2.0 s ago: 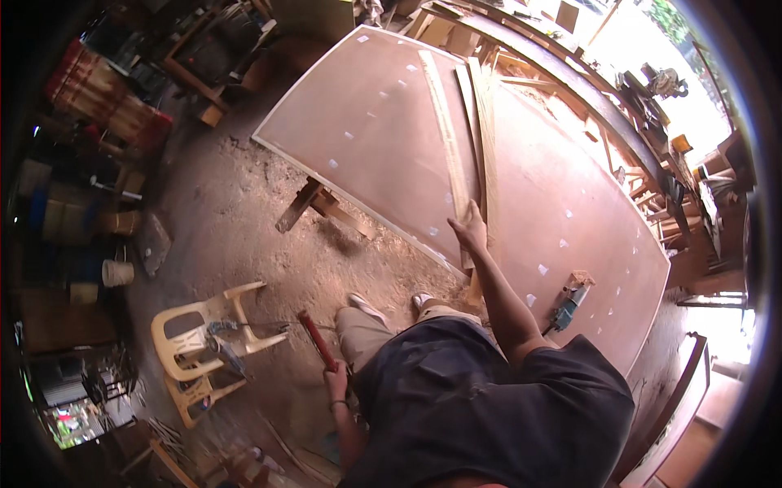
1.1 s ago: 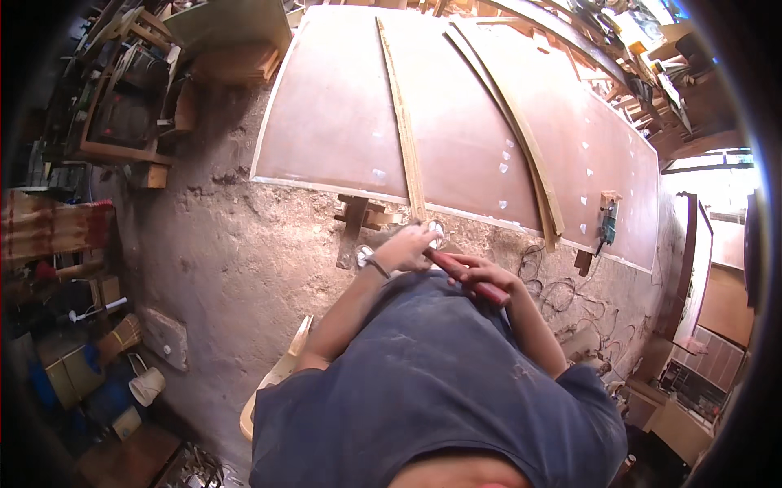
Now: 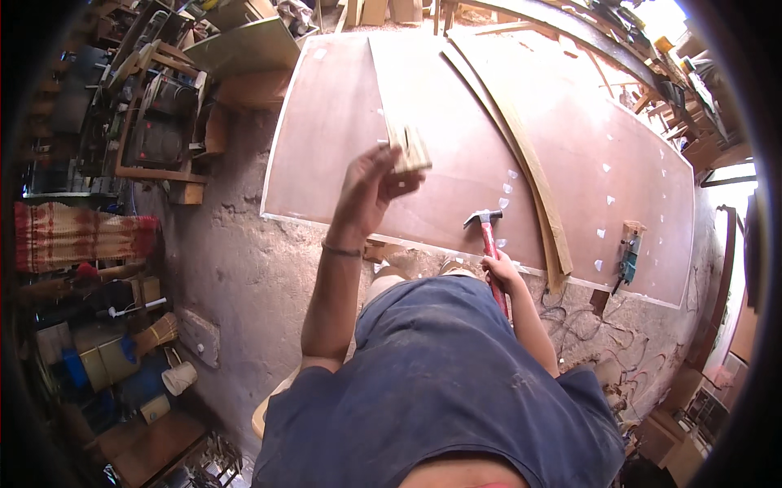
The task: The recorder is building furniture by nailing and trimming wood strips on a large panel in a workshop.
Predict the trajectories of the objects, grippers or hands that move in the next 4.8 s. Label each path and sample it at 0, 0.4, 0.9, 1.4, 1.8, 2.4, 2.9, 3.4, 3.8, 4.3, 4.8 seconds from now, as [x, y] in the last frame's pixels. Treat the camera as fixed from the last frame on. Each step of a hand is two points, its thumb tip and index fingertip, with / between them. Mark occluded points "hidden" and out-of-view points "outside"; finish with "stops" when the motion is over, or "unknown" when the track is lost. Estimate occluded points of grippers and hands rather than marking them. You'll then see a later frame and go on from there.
red-handled claw hammer: [491, 254] [485, 255] [494, 240] [410, 239] [373, 237] [445, 244] [459, 260] [458, 257] [473, 271] [429, 101] [404, 53]
pale wood strip with a rough patch: [395, 116] [380, 75] [334, 167] [345, 166] [349, 155] [353, 153] [365, 142] [368, 139] [363, 124] [366, 121] [367, 118]
left hand: [393, 150]/[405, 150] [355, 94]/[375, 90] [320, 222]/[353, 218] [326, 235]/[353, 240] [335, 221]/[360, 225] [357, 230]/[359, 229] [356, 236]/[360, 234] [350, 235]/[354, 235] [344, 216]/[351, 229] [339, 234]/[353, 252] [342, 241]/[353, 257]
right hand: [482, 259]/[484, 255] [475, 256]/[477, 258] [483, 256]/[493, 256] [426, 255]/[431, 249] [379, 251]/[384, 247] [442, 261]/[451, 261] [454, 276]/[459, 282] [455, 273]/[459, 276] [480, 301]/[487, 303] [437, 130]/[444, 135] [403, 69]/[413, 80]

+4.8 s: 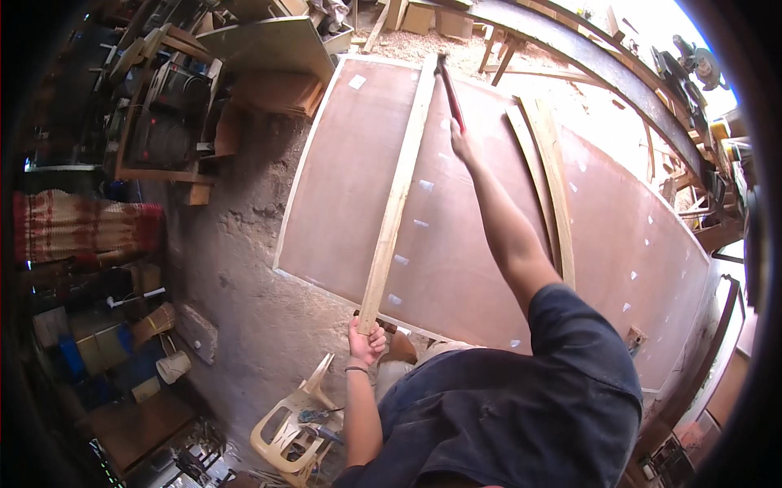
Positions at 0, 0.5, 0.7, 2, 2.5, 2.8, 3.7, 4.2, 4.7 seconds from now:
red-handled claw hammer: [451, 98] [499, 256] [496, 281] [479, 299] [464, 317] [407, 313] [407, 315] [461, 298] [487, 297]
pale wood strip with a rough patch: [400, 189] [394, 209] [393, 217] [391, 226] [392, 229] [391, 230] [392, 226] [393, 217] [391, 193]
left hand: [357, 314]/[367, 333] [363, 297]/[366, 297] [366, 295]/[370, 295] [368, 293]/[371, 291] [368, 294]/[371, 292] [367, 295]/[370, 292] [369, 298]/[372, 293] [357, 289]/[352, 291] [418, 151]/[401, 126]
right hand: [447, 121]/[455, 132] [489, 294]/[495, 307] [481, 317]/[485, 331] [456, 337]/[460, 339] [443, 358]/[446, 357] [414, 355]/[418, 354] [412, 357]/[415, 357] [452, 344]/[455, 342] [483, 329]/[486, 332]

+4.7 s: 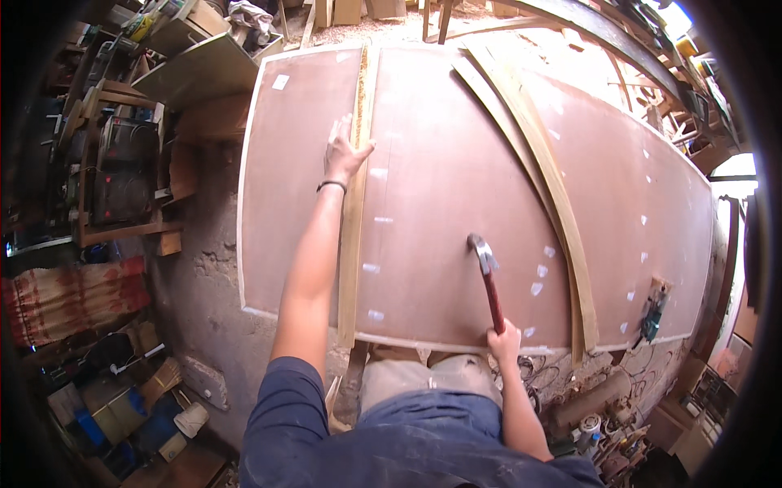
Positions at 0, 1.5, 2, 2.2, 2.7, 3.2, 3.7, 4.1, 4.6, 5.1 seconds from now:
red-handled claw hammer: [491, 289] [400, 49] [480, 196] [507, 361] [547, 383] [624, 336] stops
pale wood strip with a rough patch: [356, 195] [371, 100] [370, 166] [370, 179] [370, 214] stops
pale wide wood strip: [511, 134] [511, 134] [511, 134] [511, 134] [511, 134] [511, 134] [494, 194] [488, 220] [482, 153] [502, 121]
long tan wood strip: [572, 287] [572, 287] [572, 287] [572, 287] [572, 287] [572, 287] [553, 250] [565, 235] [572, 229] [572, 229]
shorter pale wood strip: [550, 183] [550, 183] [550, 183] [550, 183] [550, 183] [550, 183] [560, 219] [597, 242] [623, 286] [623, 286]
left hand: [375, 141]/[351, 117] [382, 123]/[370, 109] [380, 120]/[366, 106] [395, 154]/[376, 134] [458, 380]/[454, 375] [520, 316]/[511, 310] [543, 309]/[537, 314] [525, 303]/[548, 302] [569, 266]/[603, 272] [582, 243]/[622, 254]
right hand: [494, 326]/[498, 329] [411, 81]/[426, 97] [477, 245]/[481, 245] [500, 388]/[504, 390] [530, 407]/[524, 412] [583, 326]/[612, 313] [551, 333]/[563, 304] [570, 334]/[588, 308] [562, 341]/[579, 325] [544, 355]/[559, 342]

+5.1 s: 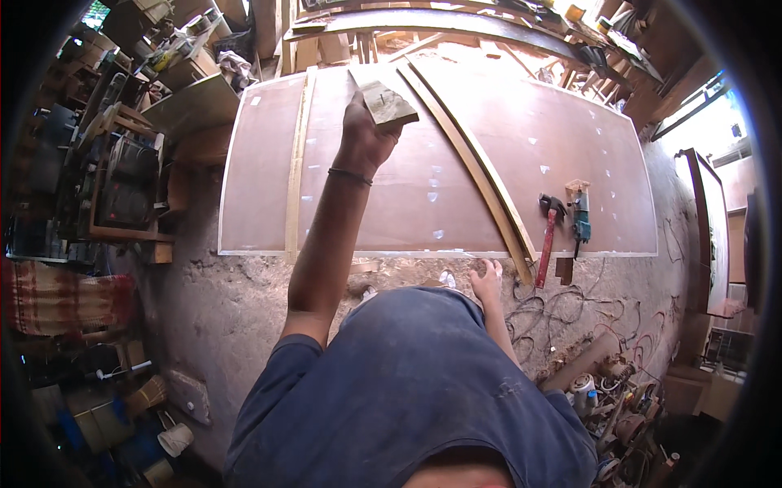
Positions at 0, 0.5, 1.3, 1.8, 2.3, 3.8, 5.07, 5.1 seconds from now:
red-handled claw hammer: [547, 238] [547, 238] [547, 238] [547, 238] [549, 225] [465, 248] [465, 231] [466, 229]
pale wide wood strip: [382, 98] [399, 92] [386, 176] [383, 173] [397, 162] [397, 188] [389, 188] [387, 187]
shorter pale wood strip: [484, 159] [484, 159] [481, 153] [520, 167] stops
left hand: [356, 86]/[388, 85] [373, 88]/[399, 82] [388, 227]/[393, 223] [384, 206]/[397, 224] [401, 230]/[401, 234] [404, 280]/[389, 275] [394, 266]/[393, 268] [392, 266]/[390, 269]
right hand: [470, 270]/[483, 258] [473, 266]/[482, 255] [509, 263]/[518, 242] [515, 254]/[532, 242] [531, 242]/[533, 250] [480, 279]/[484, 280] [478, 253]/[484, 253] [480, 250]/[487, 251]

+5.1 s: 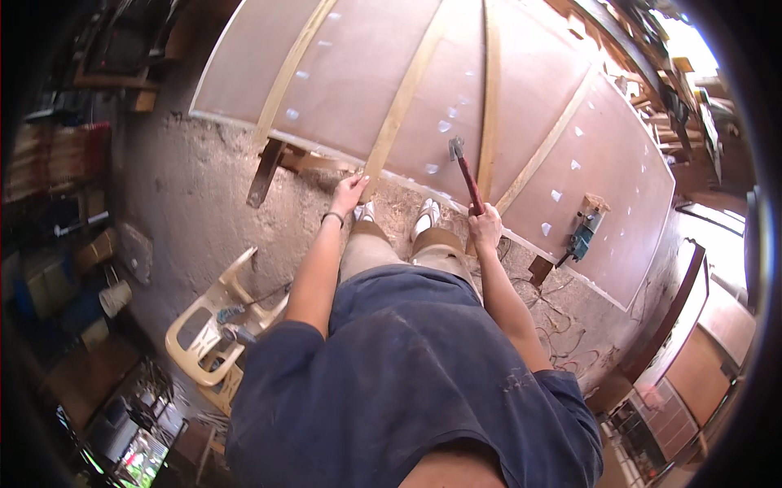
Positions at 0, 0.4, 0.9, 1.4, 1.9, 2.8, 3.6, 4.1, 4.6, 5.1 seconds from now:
red-handled claw hammer: [468, 181] [477, 184] [492, 199] [495, 251] [501, 245] [483, 223] [476, 225] [472, 224] [463, 211] [455, 216]
pale wide wood strip: [404, 95] [428, 83] [429, 84] [440, 97] [439, 102] [430, 111] stops
long tan wood strip: [491, 116] [493, 96] [541, 153] [545, 170] stops
left hand: [371, 178]/[369, 180] [380, 197]/[368, 193] [386, 185]/[373, 171] [404, 194]/[396, 169] [397, 182]/[380, 165] [395, 179]/[394, 177] stops
right hand: [470, 207]/[477, 212] [471, 208]/[485, 210] [479, 223]/[487, 230] [480, 270]/[482, 282] [484, 264]/[488, 275] [473, 251]/[479, 255] [468, 252]/[475, 259] [466, 251]/[473, 258] [459, 244]/[468, 249] [454, 245]/[463, 248]

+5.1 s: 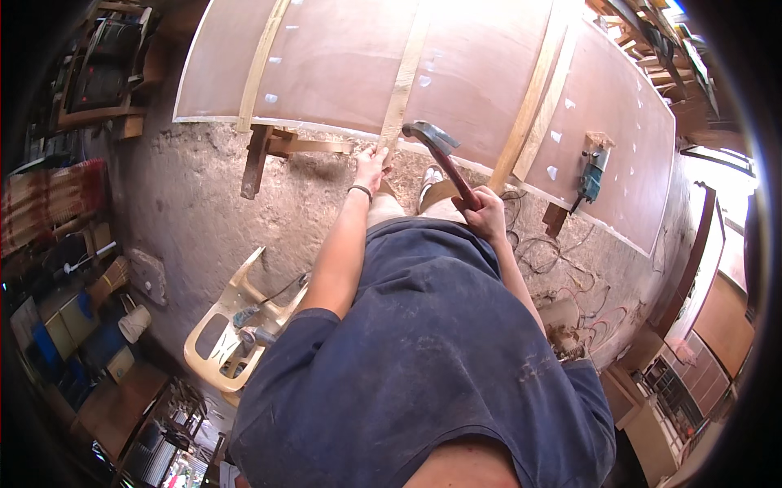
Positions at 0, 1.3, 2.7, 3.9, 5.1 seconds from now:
red-handled claw hammer: [450, 168] [469, 156] outside outside [503, 232]
pale wide wood strip: [404, 76] [412, 67] [418, 26] [419, 21] [423, 28]
left hand: [385, 146]/[385, 144] [378, 119]/[368, 117] [435, 3]/outside [440, 2]/outside [460, 83]/[454, 76]
right hand: [454, 198]/[466, 201] [467, 187]/[472, 193] outside outside [494, 256]/[496, 265]

